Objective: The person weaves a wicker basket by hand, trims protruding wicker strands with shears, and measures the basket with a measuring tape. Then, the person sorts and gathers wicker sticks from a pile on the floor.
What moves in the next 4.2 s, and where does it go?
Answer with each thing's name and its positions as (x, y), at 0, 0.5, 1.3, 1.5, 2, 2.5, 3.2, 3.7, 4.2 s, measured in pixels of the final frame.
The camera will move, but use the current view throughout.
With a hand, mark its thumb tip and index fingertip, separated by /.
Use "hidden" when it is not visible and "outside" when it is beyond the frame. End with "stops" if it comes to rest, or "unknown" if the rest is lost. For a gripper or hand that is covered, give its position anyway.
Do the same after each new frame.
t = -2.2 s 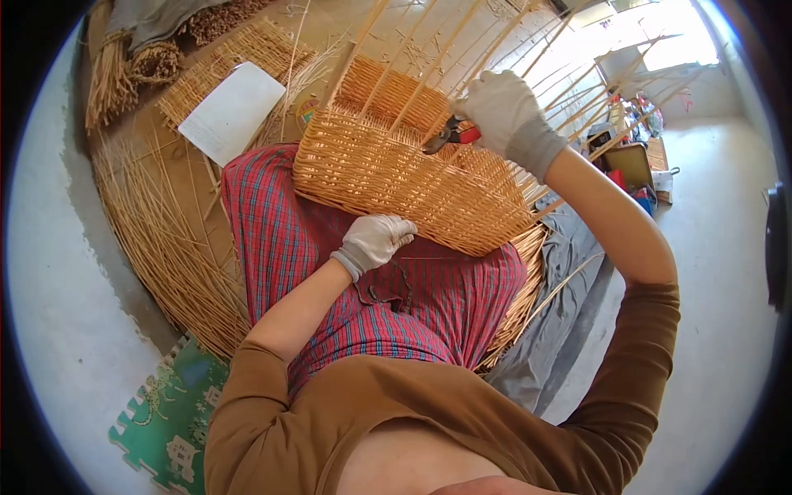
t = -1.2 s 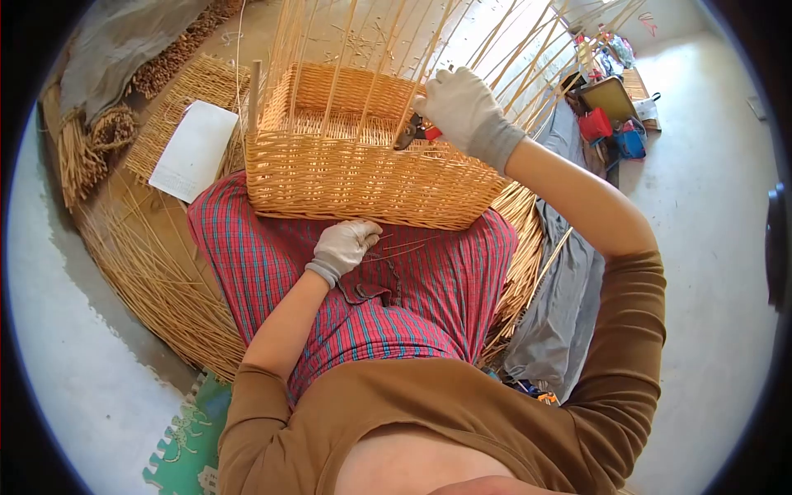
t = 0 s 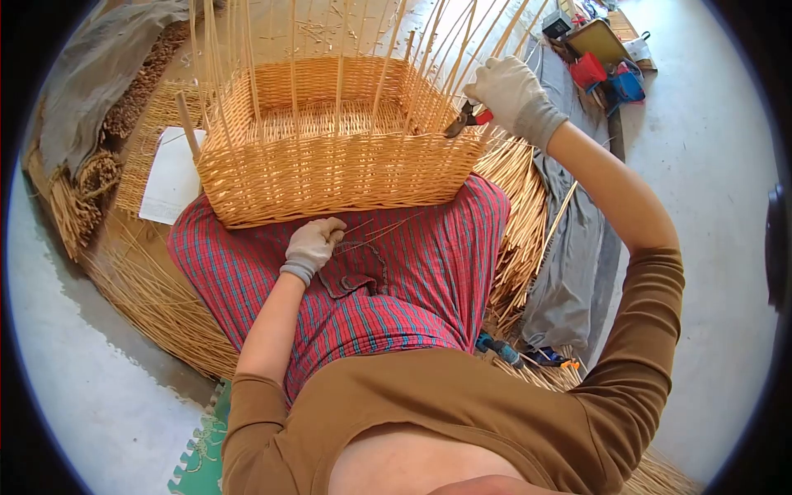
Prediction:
rectangular wicker basket: (337, 148) (339, 149) (348, 146) (345, 146) (376, 137) (380, 125) (345, 155) (339, 148) (343, 145)
red-handled pruning shears: (468, 118) (489, 118) (508, 132) (516, 137) (556, 114) (356, 182) (283, 106) (302, 95) (303, 102)
left hand: (341, 232)/(342, 225) (340, 235)/(341, 228) (344, 254)/(343, 246) (345, 252)/(344, 242) (376, 220)/(380, 199) (220, 222)/(242, 189) (250, 212)/(250, 200) (268, 209)/(257, 209) (269, 208)/(254, 209)
right hand: (493, 113)/(479, 95) (511, 114)/(504, 98) (531, 127)/(523, 111) (530, 139)/(530, 127) (523, 126)/(523, 123) (357, 213)/(359, 177) (314, 93)/(289, 72) (324, 82)/(300, 72) (334, 85)/(308, 72)

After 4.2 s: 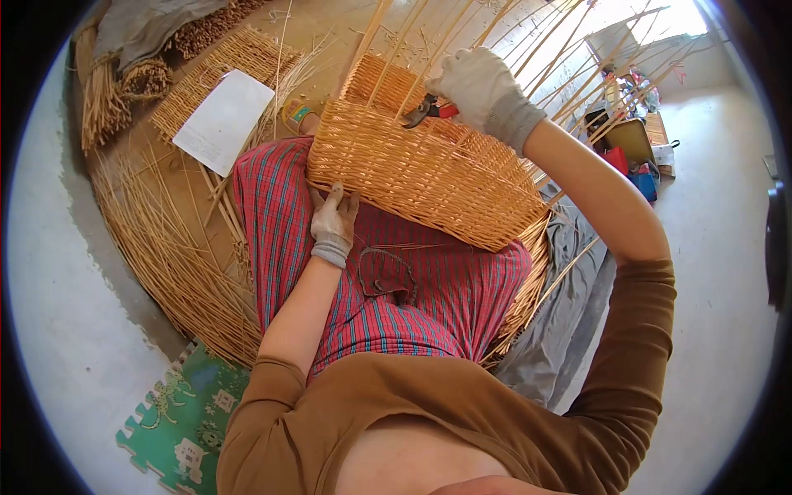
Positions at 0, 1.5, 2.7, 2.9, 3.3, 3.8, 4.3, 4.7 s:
rectangular wicker basket: (423, 158) (432, 162) (444, 160) (441, 160) (451, 160) (459, 166) (454, 167) (451, 171)
red-handled pruning shears: (428, 109) (468, 131) (522, 157) (504, 157) (527, 169) (541, 179) (554, 190) (581, 211)
left hand: (337, 186)/(312, 182) (403, 126)/(410, 120) (468, 160)/(469, 152) (461, 158)/(461, 152) (487, 173)/(492, 160) (484, 183)/(496, 161) (468, 240)/(481, 228) (457, 247)/(467, 240)
right hand: (462, 109)/(443, 87) (500, 125)/(485, 110) (545, 159)/(534, 136) (534, 149)/(523, 139) (549, 168)/(542, 152) (562, 186)/(558, 168) (571, 192)/(569, 176) (597, 213)/(594, 197)

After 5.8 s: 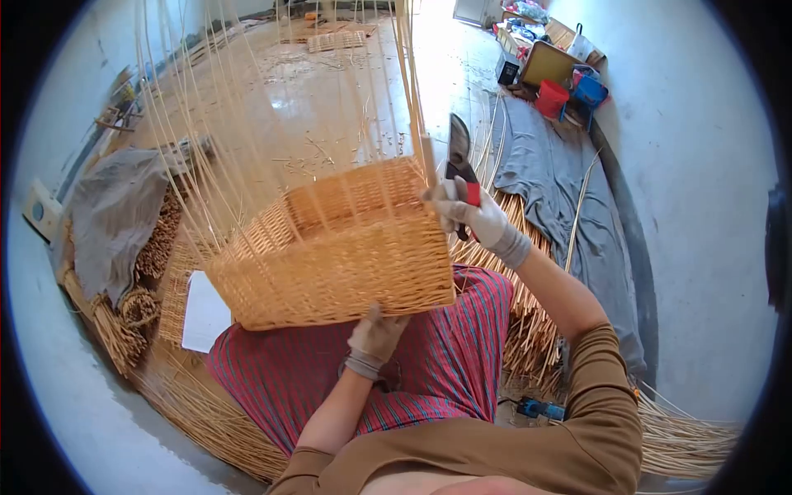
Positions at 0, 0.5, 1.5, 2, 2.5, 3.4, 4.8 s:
rectangular wicker basket: (337, 250) (312, 272) (352, 267) (331, 278) (325, 277) (329, 275) (342, 276)
red-handled pruning shears: (462, 170) (280, 315) (248, 272) (246, 275) (268, 265) (332, 244) (435, 216)
left hand: (368, 303)/(382, 284) (236, 346)/(247, 319) (294, 349)/(296, 338) (281, 337)/(285, 331) (279, 336)/(278, 336) (272, 338)/(269, 338) (259, 344)/(271, 338)
right hand: (438, 213)/(437, 208) (294, 330)/(292, 310) (265, 267)/(244, 248) (265, 269)/(249, 250) (288, 257)/(266, 243) (349, 229)/(333, 220) (455, 212)/(439, 195)

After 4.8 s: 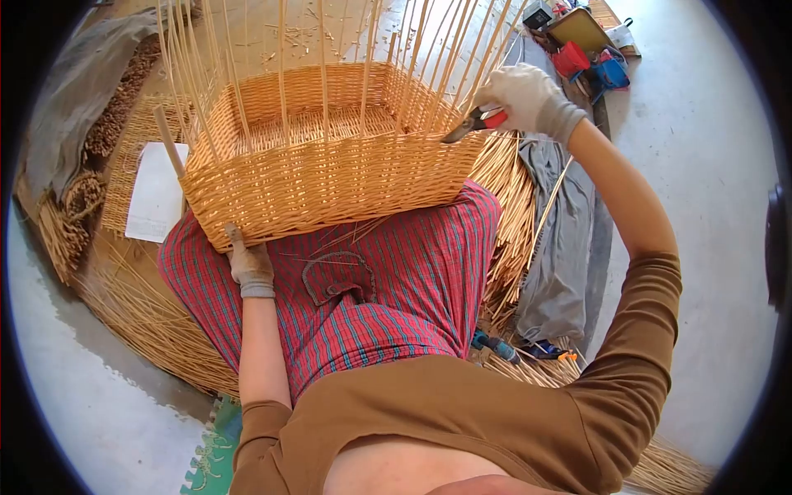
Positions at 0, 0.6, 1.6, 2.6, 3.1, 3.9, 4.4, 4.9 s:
rectangular wicker basket: (332, 158) (330, 158) (333, 161) (332, 160) (331, 158) (280, 115) (273, 144) (267, 149)
red-handled pruning shears: (475, 121) (496, 114) (488, 127) (514, 124) (534, 108) (239, 165) (199, 101) (197, 102)
left hand: (220, 232)/(233, 224) (224, 236)/(228, 225) (222, 231)/(233, 220) (226, 230)/(233, 223) (297, 236)/(295, 222) (205, 228)/(212, 195) (247, 212)/(255, 198) (253, 208)/(257, 202)
right hand: (499, 126)/(487, 101) (516, 116)/(506, 96) (516, 122)/(503, 110) (535, 120)/(521, 102) (522, 120)/(521, 117) (254, 198)/(242, 151) (222, 86)/(195, 66) (215, 89)/(199, 81)

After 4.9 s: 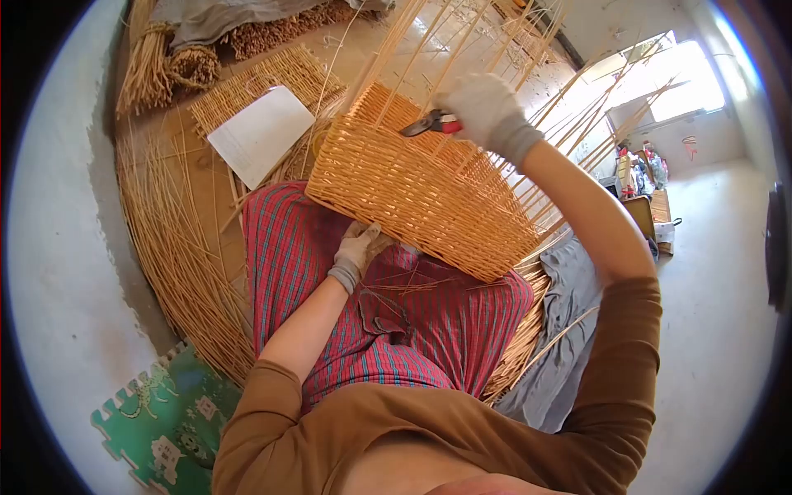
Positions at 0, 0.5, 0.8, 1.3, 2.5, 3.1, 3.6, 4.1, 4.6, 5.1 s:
red-handled pruning shears: (433, 123) (411, 114) (424, 121) (443, 133) (446, 127) (466, 142) (492, 162) (461, 143) (467, 145) (492, 165)
left hand: (377, 222)/(375, 218) (377, 219)/(376, 219) (376, 219)/(376, 219) (382, 227)/(379, 226) (426, 246)/(428, 239) (404, 266)/(400, 261) (402, 264)/(399, 261) (492, 206)/(489, 179) (502, 183)/(496, 174) (490, 293)/(499, 273)
right hand: (456, 129)/(447, 110) (433, 131)/(432, 104) (449, 133)/(444, 107) (468, 142)/(461, 118) (470, 133)/(452, 103) (490, 146)/(473, 121) (517, 165)/(502, 143) (484, 145)/(472, 122) (491, 136)/(479, 125) (513, 168)/(502, 147)

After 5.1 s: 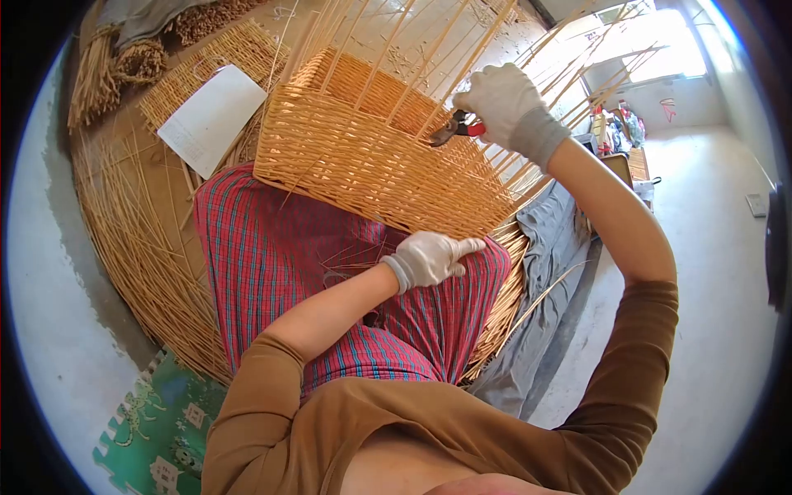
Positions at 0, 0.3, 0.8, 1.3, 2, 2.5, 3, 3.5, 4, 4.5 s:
rectangular wicker basket: (379, 155) (380, 157) (387, 157) (386, 157) (403, 158) (409, 168) (382, 167) (372, 149) (398, 161) (414, 146)
red-handled pruning shears: (458, 127) (472, 137) (506, 162) (523, 178) (527, 188) (531, 202) hidden hidden hidden hidden
left hand: (465, 268)/(473, 245) (434, 274)/(440, 259) (406, 267)/(407, 258) (392, 263)/(392, 255) (481, 193)/(489, 183) (479, 199)/(485, 188) (321, 231)/(317, 217) (280, 153)/(270, 142) (348, 173)/(350, 172) (354, 167)/(346, 168)
right hand: (482, 130)/(469, 106) (497, 142)/(486, 121) (524, 163)/(516, 143) (541, 191)/(535, 165) (548, 187)/(540, 174) (544, 221)/(546, 205) (400, 327)/(400, 322) (397, 339)/(405, 335) (415, 339)/(427, 329) (430, 326)/(435, 323)

